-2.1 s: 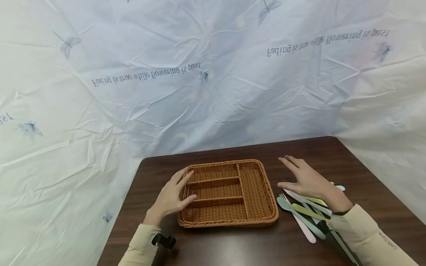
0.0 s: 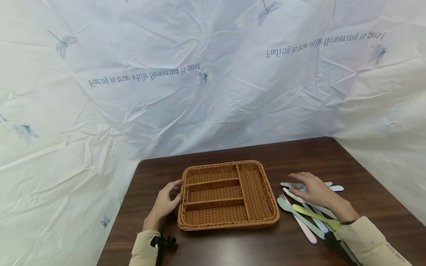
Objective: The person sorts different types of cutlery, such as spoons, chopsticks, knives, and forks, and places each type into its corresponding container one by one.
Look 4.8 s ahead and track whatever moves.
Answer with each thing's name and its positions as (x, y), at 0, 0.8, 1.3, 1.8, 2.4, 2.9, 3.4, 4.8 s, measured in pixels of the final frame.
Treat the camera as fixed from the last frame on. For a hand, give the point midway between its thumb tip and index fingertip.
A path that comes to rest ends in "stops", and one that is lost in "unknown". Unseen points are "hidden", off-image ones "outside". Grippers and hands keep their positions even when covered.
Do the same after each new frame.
white plastic knife: (308, 203) (307, 202) (307, 201) (307, 200) (307, 200) (304, 196) (297, 187) (263, 178)
right hand: (293, 185) (292, 192) (293, 194) (295, 193) (294, 194) (289, 188) (282, 180) (246, 174)

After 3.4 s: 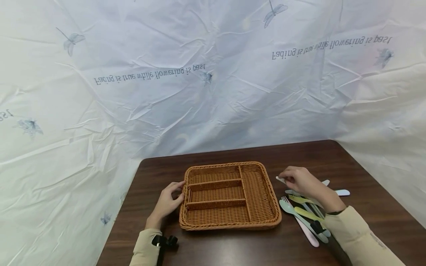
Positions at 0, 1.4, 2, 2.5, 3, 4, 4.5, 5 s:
white plastic knife: (300, 189) (266, 179) (252, 180) (241, 183) (228, 189) (218, 210) stops
right hand: (284, 182) (248, 175) (234, 177) (221, 183) (208, 188) (198, 200) (203, 195) (214, 187)

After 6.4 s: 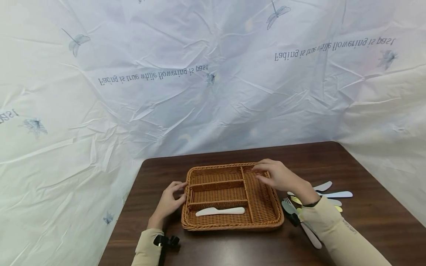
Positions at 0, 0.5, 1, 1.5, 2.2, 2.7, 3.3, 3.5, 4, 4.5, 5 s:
right hand: (256, 176) (266, 175) (277, 178) (285, 180) (294, 183) (298, 187) (301, 190) (302, 192) stops

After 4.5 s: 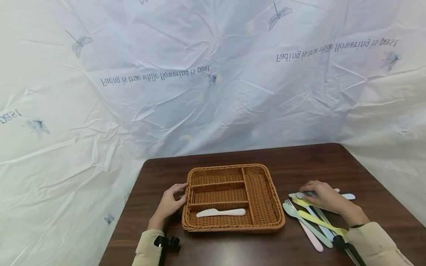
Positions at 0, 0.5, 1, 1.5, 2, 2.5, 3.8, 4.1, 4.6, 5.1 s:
gray plastic knife: (317, 193) (319, 195) (317, 194) (313, 190) (303, 183) (292, 179) (266, 182) (260, 184) (253, 187) (242, 192)
right hand: (304, 198) (302, 196) (299, 194) (294, 190) (284, 184) (274, 181) (246, 185) (241, 187) (233, 190) (222, 195)

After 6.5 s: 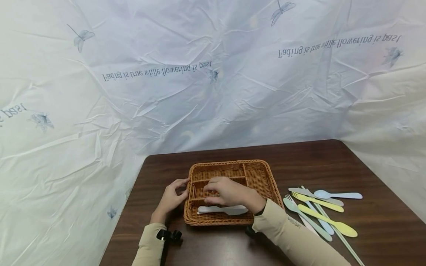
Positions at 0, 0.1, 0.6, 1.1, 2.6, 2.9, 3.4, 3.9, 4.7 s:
right hand: (204, 200) (205, 199) (207, 196) (217, 192) (259, 178) (265, 178) (277, 178) (287, 181) (298, 188)

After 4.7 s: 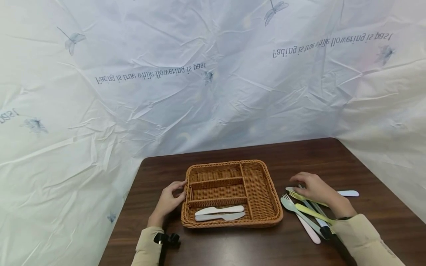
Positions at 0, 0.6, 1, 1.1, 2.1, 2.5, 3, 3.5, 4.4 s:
gray plastic knife: (313, 195) (313, 195) (312, 195) (312, 195) (310, 193) (304, 189) (297, 186) (288, 183) (270, 185)
right hand: (295, 187) (297, 191) (297, 191) (297, 192) (295, 190) (290, 186) (282, 183) (273, 181) (255, 182)

